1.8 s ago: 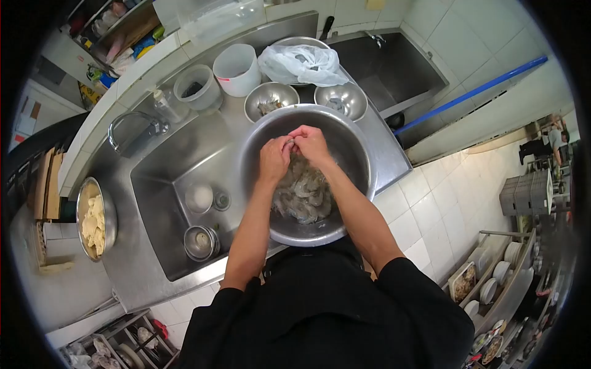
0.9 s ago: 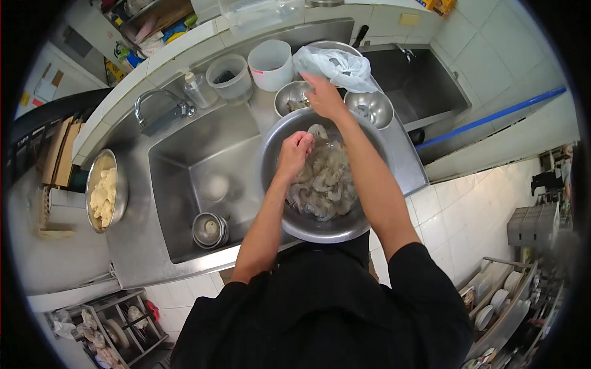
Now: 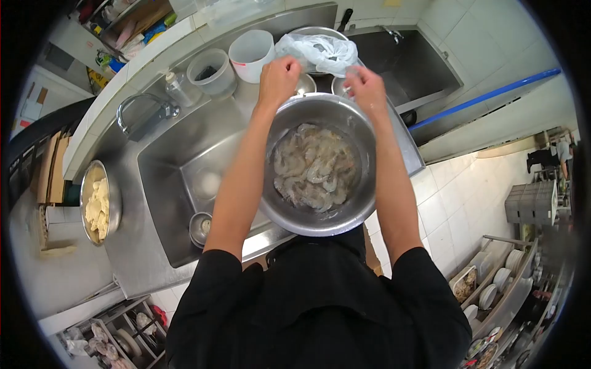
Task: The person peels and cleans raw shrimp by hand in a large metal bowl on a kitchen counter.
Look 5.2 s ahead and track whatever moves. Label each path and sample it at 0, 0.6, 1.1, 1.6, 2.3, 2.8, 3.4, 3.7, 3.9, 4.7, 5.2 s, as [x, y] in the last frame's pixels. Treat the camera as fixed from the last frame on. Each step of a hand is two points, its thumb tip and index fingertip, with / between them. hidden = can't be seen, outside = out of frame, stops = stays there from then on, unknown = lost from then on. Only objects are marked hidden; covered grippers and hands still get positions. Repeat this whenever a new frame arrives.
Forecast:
raw grey shrimp: hidden hidden hidden hidden [319, 134] [306, 126] [310, 130] [310, 120] [308, 119] hidden hidden
left hand: [302, 65]/[298, 69] [310, 143]/[306, 153] [309, 130]/[304, 137] [311, 147]/[303, 149] [303, 153]/[302, 153] [303, 131]/[306, 119] [307, 131]/[311, 122] [305, 124]/[307, 118] [302, 125]/[304, 128] [299, 83]/[295, 89] [308, 117]/[309, 111]
right hand: [348, 78]/[343, 72] [327, 159]/[326, 154] [317, 131]/[325, 133] [322, 130]/[324, 124] [323, 133]/[312, 130] [308, 131]/[300, 126] [318, 127]/[308, 124] [313, 126]/[308, 123] [310, 125]/[307, 125] [344, 81]/[342, 72] [300, 163]/[303, 155]

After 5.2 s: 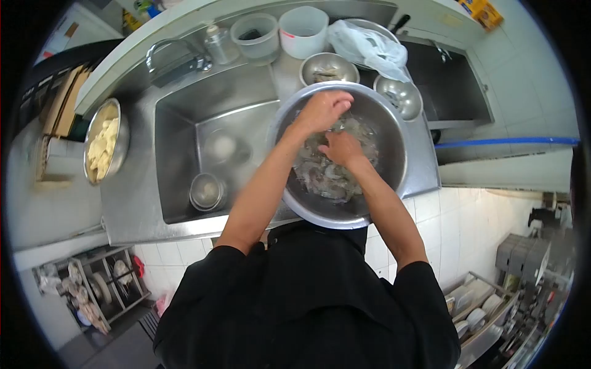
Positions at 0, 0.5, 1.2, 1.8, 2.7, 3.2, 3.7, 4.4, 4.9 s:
raw grey shrimp: hidden hidden [350, 127] [331, 125] [334, 118] [331, 119] [328, 121] [335, 114] [340, 116]
left hand: [347, 106]/[349, 100] [332, 130]/[334, 125] [338, 125]/[343, 129] [331, 123]/[329, 123] [329, 125]/[330, 121] [331, 113]/[333, 110] [328, 119]/[328, 117] [332, 115]/[334, 109] [339, 118]/[342, 112]
right hand: [325, 149]/[329, 142] [339, 161]/[333, 155] [354, 125]/[357, 116] [334, 129]/[341, 131] [336, 131]/[335, 129] [331, 111]/[331, 112] [287, 43]/[290, 44] [353, 109]/[348, 107] [345, 116]/[340, 109]

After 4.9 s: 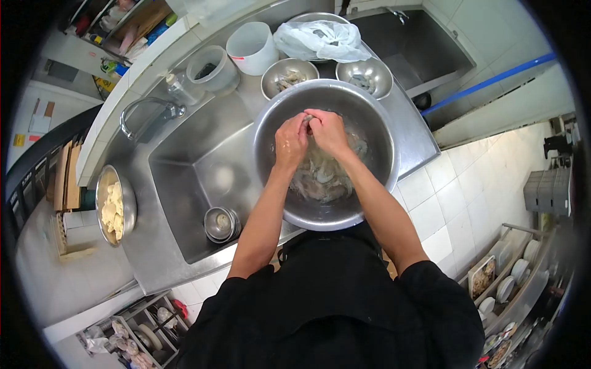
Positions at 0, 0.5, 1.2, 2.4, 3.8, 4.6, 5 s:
raw grey shrimp: [307, 119] [304, 115] [298, 111] hidden hidden hidden hidden
raw grey shrimp: hidden hidden hidden hidden [297, 121] [309, 112] [310, 119]
left hand: [306, 122]/[307, 114] [303, 123]/[305, 113] [290, 117]/[292, 114] [288, 61]/[287, 64] [292, 117]/[295, 116] [308, 117]/[308, 107] [309, 123]/[311, 113]
right hand: [313, 117]/[307, 112] [311, 115]/[303, 111] [302, 117]/[297, 111] [361, 58]/[362, 55] [294, 100]/[303, 102] [314, 114]/[309, 106] [314, 117]/[310, 115]

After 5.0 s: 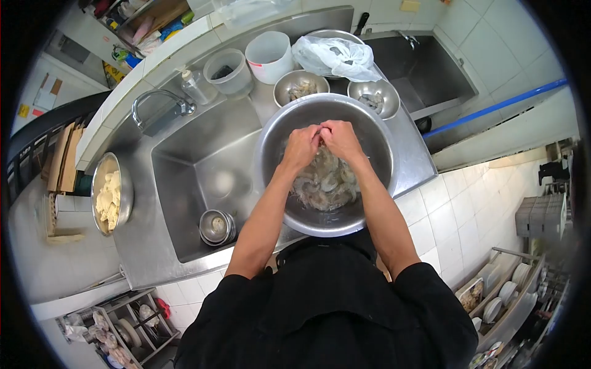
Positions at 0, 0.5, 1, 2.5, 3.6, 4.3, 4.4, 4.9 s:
raw grey shrimp: [320, 132] [323, 121] [321, 118] hidden hidden hidden hidden hidden
raw grey shrimp: hidden hidden hidden hidden [304, 133] [324, 133] [322, 131] [326, 125]
left hand: [319, 135]/[322, 126] [317, 126]/[319, 118] [320, 123]/[321, 113] [307, 86]/[303, 78] [316, 139]/[315, 138] [323, 140]/[326, 133] [324, 135]/[327, 129] [322, 126]/[325, 120]
right hand: [325, 130]/[321, 128] [328, 120]/[319, 115] [326, 123]/[321, 116] [348, 111]/[345, 107] [314, 94]/[317, 93] [327, 133]/[321, 133] [327, 131]/[319, 132] [331, 126]/[324, 122]

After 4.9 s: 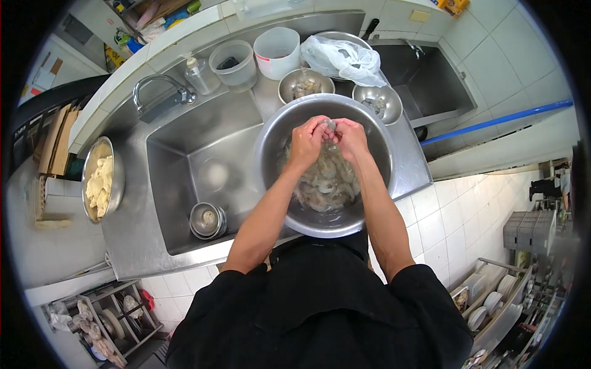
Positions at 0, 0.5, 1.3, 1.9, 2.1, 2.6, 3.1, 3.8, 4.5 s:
raw grey shrimp: [330, 125] [323, 118] [319, 112] hidden hidden hidden hidden hidden hidden
raw grey shrimp: hidden hidden hidden hidden hidden [345, 123] [323, 134] [316, 123] [331, 141]
left hand: [326, 126]/[330, 120] [317, 119]/[320, 113] [317, 117]/[319, 124] [311, 81]/[306, 76] [311, 138]/[308, 137] [324, 132]/[327, 127] [326, 134]/[324, 121] [315, 127]/[315, 138] [326, 148]/[323, 142]
right hand: [335, 127]/[328, 122] [325, 123]/[319, 121] [323, 121]/[312, 109] [362, 86]/[367, 79] [320, 139]/[314, 131] [336, 128]/[341, 123] [328, 139]/[328, 130] [324, 118]/[330, 122] [337, 138]/[338, 138]

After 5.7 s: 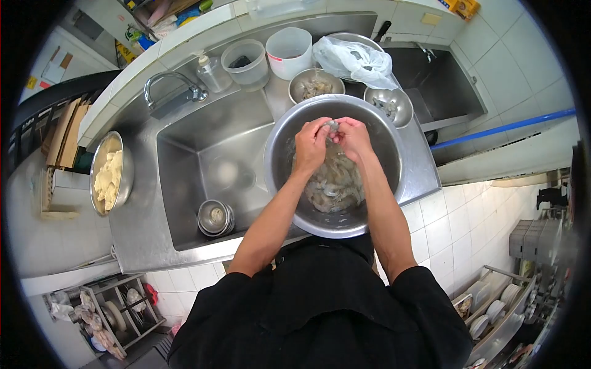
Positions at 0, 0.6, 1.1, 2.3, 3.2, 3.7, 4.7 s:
raw grey shrimp: [332, 125] [320, 114] [336, 114] hidden hidden hidden hidden
left hand: [328, 128]/[330, 120] [314, 120]/[315, 120] [325, 118]/[328, 127] [329, 128]/[332, 133] [330, 144]/[331, 138] [346, 143]/[352, 136] [347, 141]/[350, 134]
right hand: [337, 126]/[329, 121] [335, 98]/[333, 97] [339, 122]/[332, 109] [339, 132]/[339, 127] [343, 148]/[349, 143] [347, 137]/[344, 136] [353, 141]/[351, 135]

